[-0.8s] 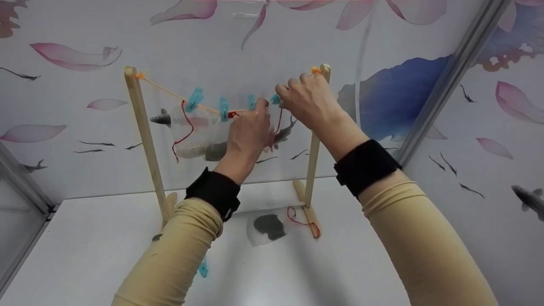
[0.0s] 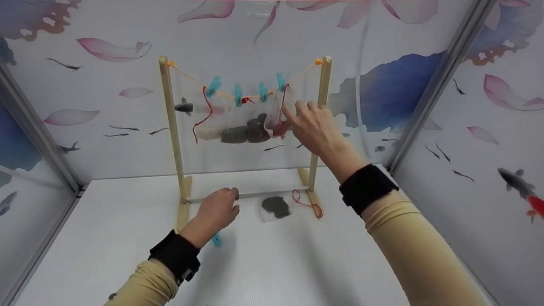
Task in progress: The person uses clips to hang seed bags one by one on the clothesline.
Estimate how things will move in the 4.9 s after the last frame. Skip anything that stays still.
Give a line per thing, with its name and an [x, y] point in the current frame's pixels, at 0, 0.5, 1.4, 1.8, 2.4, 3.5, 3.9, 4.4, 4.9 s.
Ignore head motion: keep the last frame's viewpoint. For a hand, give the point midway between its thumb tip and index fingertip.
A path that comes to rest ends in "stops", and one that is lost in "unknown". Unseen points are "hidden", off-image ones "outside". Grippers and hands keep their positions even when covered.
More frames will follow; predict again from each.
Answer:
blue plastic clip: [217, 241] [227, 242] [248, 245] [258, 248] [260, 255] [258, 246] [263, 246] stops
left hand: [242, 204] [224, 247] [256, 247] [264, 248] [270, 256] [264, 244] [270, 244] stops
right hand: [294, 117] [271, 237] [270, 253] [268, 253] [272, 260] [270, 257] [278, 247] stops

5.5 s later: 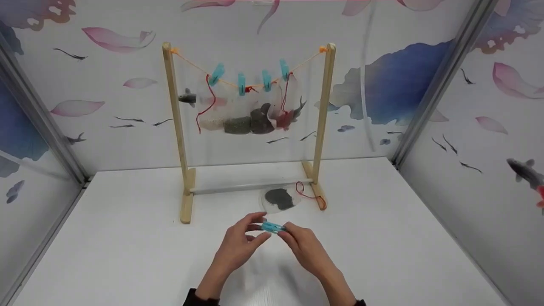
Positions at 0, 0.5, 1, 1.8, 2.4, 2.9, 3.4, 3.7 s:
blue plastic clip: [272, 228] [296, 213] [299, 211] [293, 216] [297, 177] [309, 90] [310, 58] [309, 60]
mesh bag of dark seeds with red drawstring: [280, 198] [280, 198] [278, 199] [244, 225] [265, 199] [281, 161] [301, 112] [299, 107]
left hand: [274, 224] [288, 228] [280, 218] [266, 226] [266, 186] [288, 142] [307, 91] [304, 81]
right hand: [283, 235] [305, 224] [309, 222] [303, 226] [311, 186] [323, 97] [322, 63] [320, 59]

